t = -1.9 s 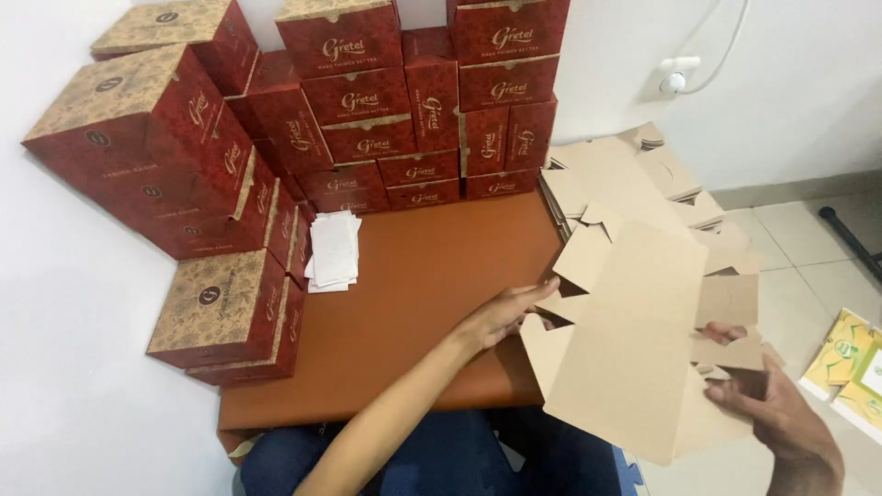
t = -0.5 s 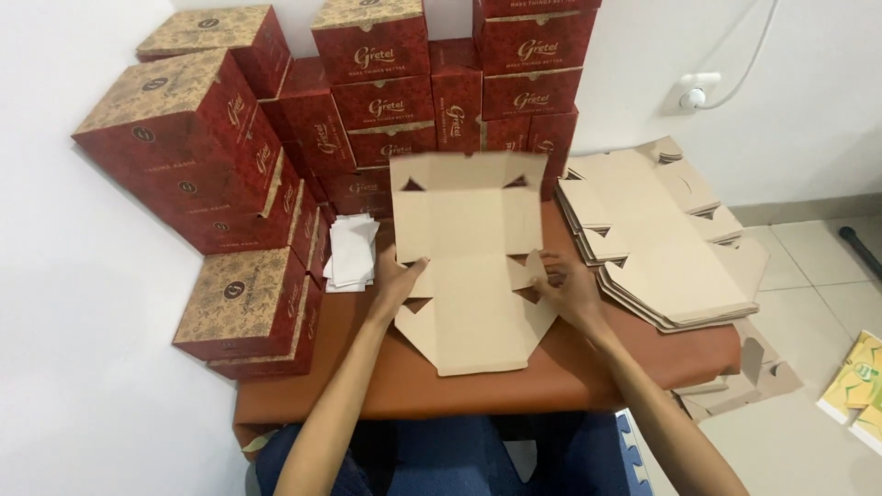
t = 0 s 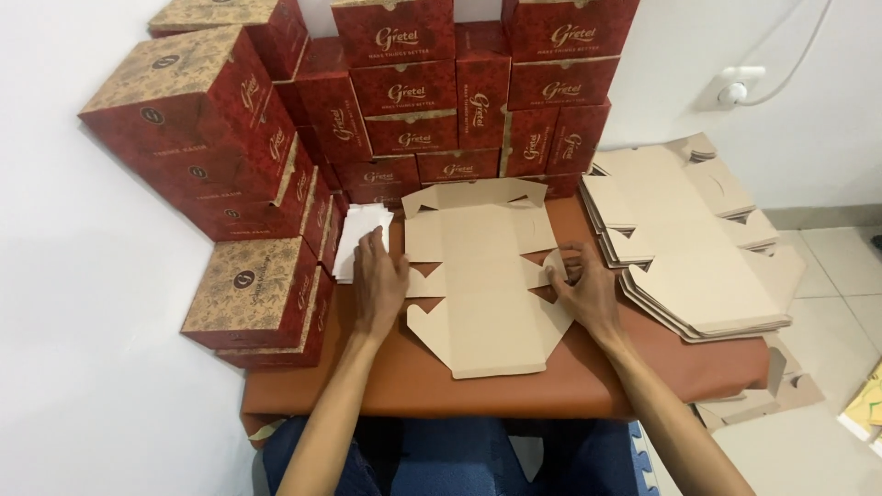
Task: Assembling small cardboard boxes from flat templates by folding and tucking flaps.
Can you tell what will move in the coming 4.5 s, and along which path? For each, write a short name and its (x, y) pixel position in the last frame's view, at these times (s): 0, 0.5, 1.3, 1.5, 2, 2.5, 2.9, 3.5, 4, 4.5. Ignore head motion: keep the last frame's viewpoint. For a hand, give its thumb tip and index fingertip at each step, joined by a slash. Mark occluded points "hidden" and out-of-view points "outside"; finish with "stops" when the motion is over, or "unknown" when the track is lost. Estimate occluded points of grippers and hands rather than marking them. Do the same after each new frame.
left hand: (404, 259)/(385, 230) (419, 269)/(413, 256) (453, 330)/(437, 279) (453, 332)/(435, 281) (437, 311)/(417, 291) (446, 335)/(441, 309) (464, 350)/(467, 331) (459, 347)/(471, 301) (456, 368)/(446, 339) (469, 365)/(447, 338)
right hand: (547, 271)/(560, 249) (540, 265)/(558, 253) (562, 286)/(568, 260) (519, 317)/(513, 311) (516, 322)/(511, 329) (512, 326)/(506, 325) (513, 326)/(508, 327) (528, 325)/(512, 296) (527, 330)/(542, 319) (506, 366)/(525, 331)

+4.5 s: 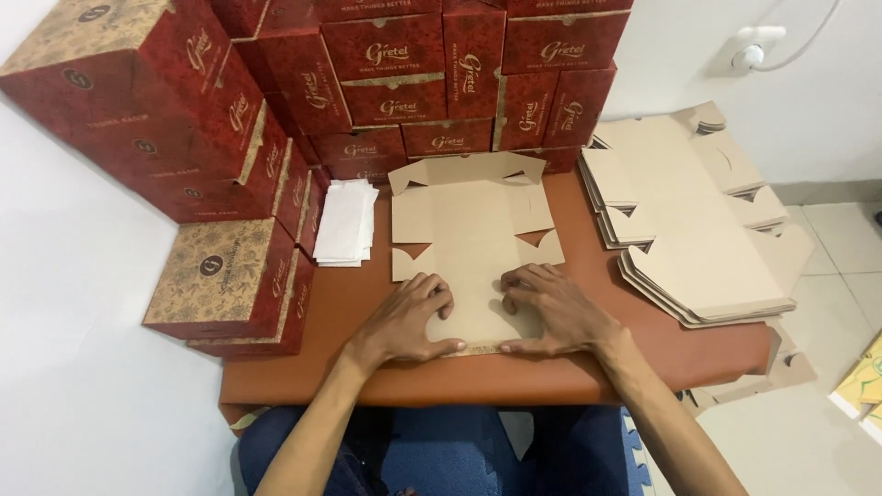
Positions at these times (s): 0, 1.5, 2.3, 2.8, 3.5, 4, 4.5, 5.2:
left hand: (461, 350)/(438, 322) (454, 342)/(447, 309) (455, 341)/(448, 308) (450, 342)/(446, 308) (414, 275)/(390, 247) (438, 278)/(415, 231) (455, 302)/(463, 268) (425, 284)/(417, 266)
right hand: (499, 353)/(520, 315) (534, 261)/(543, 236) (522, 271)/(528, 249) (525, 270)/(527, 252) (506, 283)/(495, 263) (507, 285)/(493, 263) (507, 282)/(493, 258) (531, 265)/(532, 260)

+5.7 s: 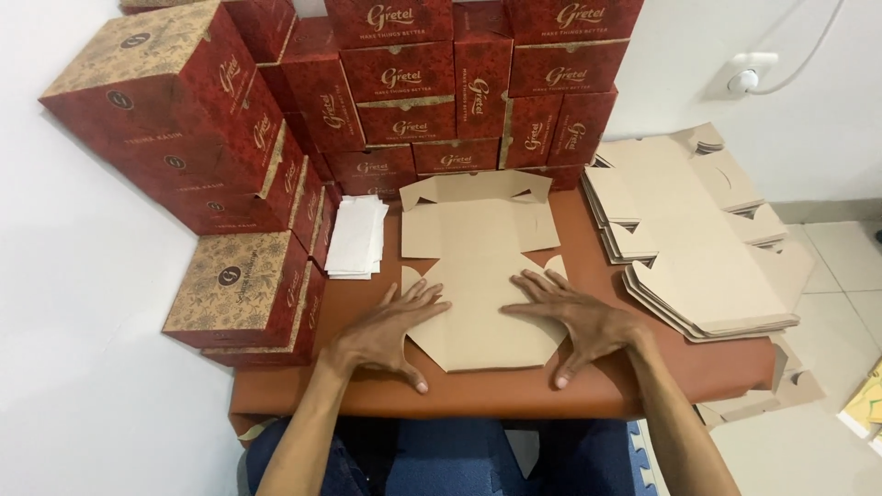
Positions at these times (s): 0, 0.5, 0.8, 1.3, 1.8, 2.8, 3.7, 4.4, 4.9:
cardboard box template with red printed outside: (482, 269) (473, 268) (502, 287) (488, 270) (483, 262) (480, 270) (482, 267) (485, 273) (480, 278)
left hand: (432, 399)/(453, 305) (433, 344)/(430, 332) (450, 350)/(446, 330) (443, 295)/(431, 258) (440, 290)/(408, 226) (456, 295)/(441, 262) (460, 301)/(423, 246) (437, 274)/(431, 252) (413, 316)/(444, 304)
right hand: (558, 400)/(506, 312) (543, 337)/(541, 328) (583, 303)/(577, 300) (563, 288)/(550, 239) (533, 274)/(559, 229) (508, 299)/(512, 256) (528, 274)/(545, 234) (540, 260)/(551, 237) (544, 289)/(520, 300)

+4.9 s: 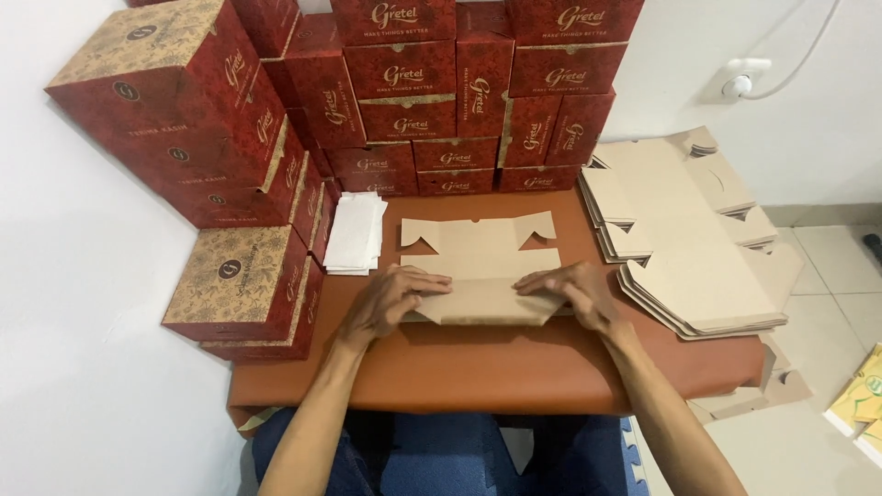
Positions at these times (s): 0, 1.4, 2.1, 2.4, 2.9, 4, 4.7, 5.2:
cardboard box template with red printed outside: (481, 273) (486, 285) (492, 295) (491, 287) (488, 282) (485, 287) (490, 282) (489, 280)
left hand: (414, 310)/(445, 299) (480, 326)/(451, 295) (447, 276)/(436, 246) (463, 290)/(461, 262) (455, 298)/(445, 265) (418, 279)/(417, 284) (468, 349)/(469, 342) (488, 378)/(484, 319)
right hand: (544, 285)/(520, 295) (546, 281)/(539, 282) (499, 368)/(490, 348) (497, 362)/(489, 347) (535, 339)/(556, 307) (513, 348)/(519, 341) (517, 347)/(519, 343) (502, 362)/(511, 320)

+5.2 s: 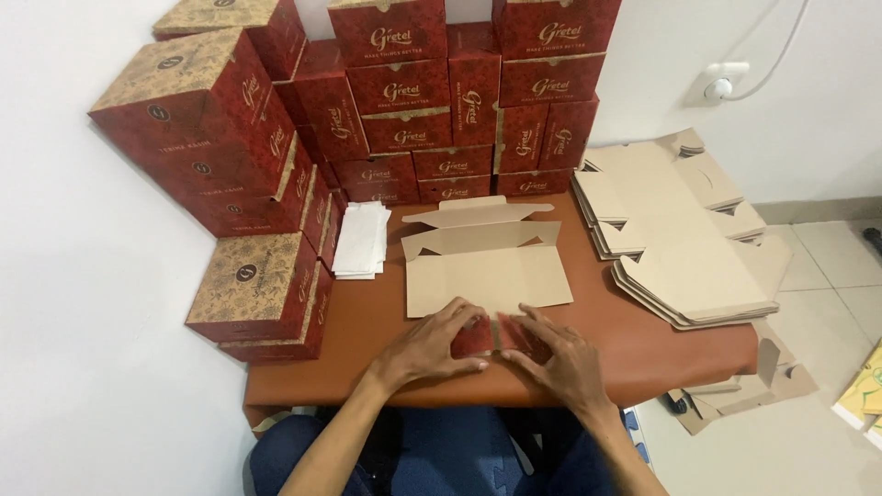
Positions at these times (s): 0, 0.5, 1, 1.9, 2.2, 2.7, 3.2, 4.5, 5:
left hand: (489, 371)/(485, 317) (433, 349)/(436, 341) (462, 377)/(470, 342) (477, 315)/(479, 279) (478, 318)/(478, 284) (479, 330)/(480, 289) (474, 333)/(484, 305) (454, 307)/(473, 297) (419, 271)/(423, 255)
right hand: (503, 357)/(510, 317) (547, 352)/(561, 302) (519, 387)/(535, 335) (500, 317)/(493, 281) (494, 319)/(492, 284) (495, 333)/(494, 283) (542, 307)/(531, 278) (497, 300)/(487, 277) (499, 301)/(488, 279)

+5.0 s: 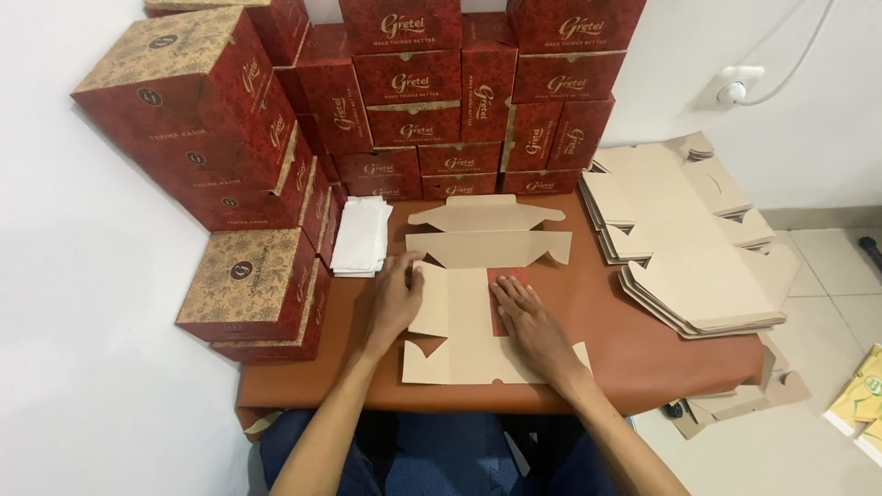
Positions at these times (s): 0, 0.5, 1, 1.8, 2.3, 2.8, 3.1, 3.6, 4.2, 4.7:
cardboard box template with red printed outside: (487, 291) (488, 292) (487, 292) (508, 275) (535, 264) (531, 261) (537, 256) (532, 257) (523, 259) (525, 260)
left hand: (418, 273)/(422, 256) (470, 325)/(476, 304) (484, 337)/(472, 305) (422, 290)/(429, 247) (394, 307)/(436, 283) (429, 311)/(435, 311) (457, 283)/(456, 279) (450, 278)/(449, 281) (461, 286)/(453, 282) (470, 293)/(469, 274)
right hand: (501, 307)/(490, 283) (501, 307)/(491, 283) (506, 292)/(504, 288) (608, 249)/(602, 235) (623, 317)/(626, 294) (520, 288)/(511, 256) (501, 275)/(490, 274) (493, 282)/(481, 267) (490, 287)/(478, 271) (485, 293)/(471, 271)

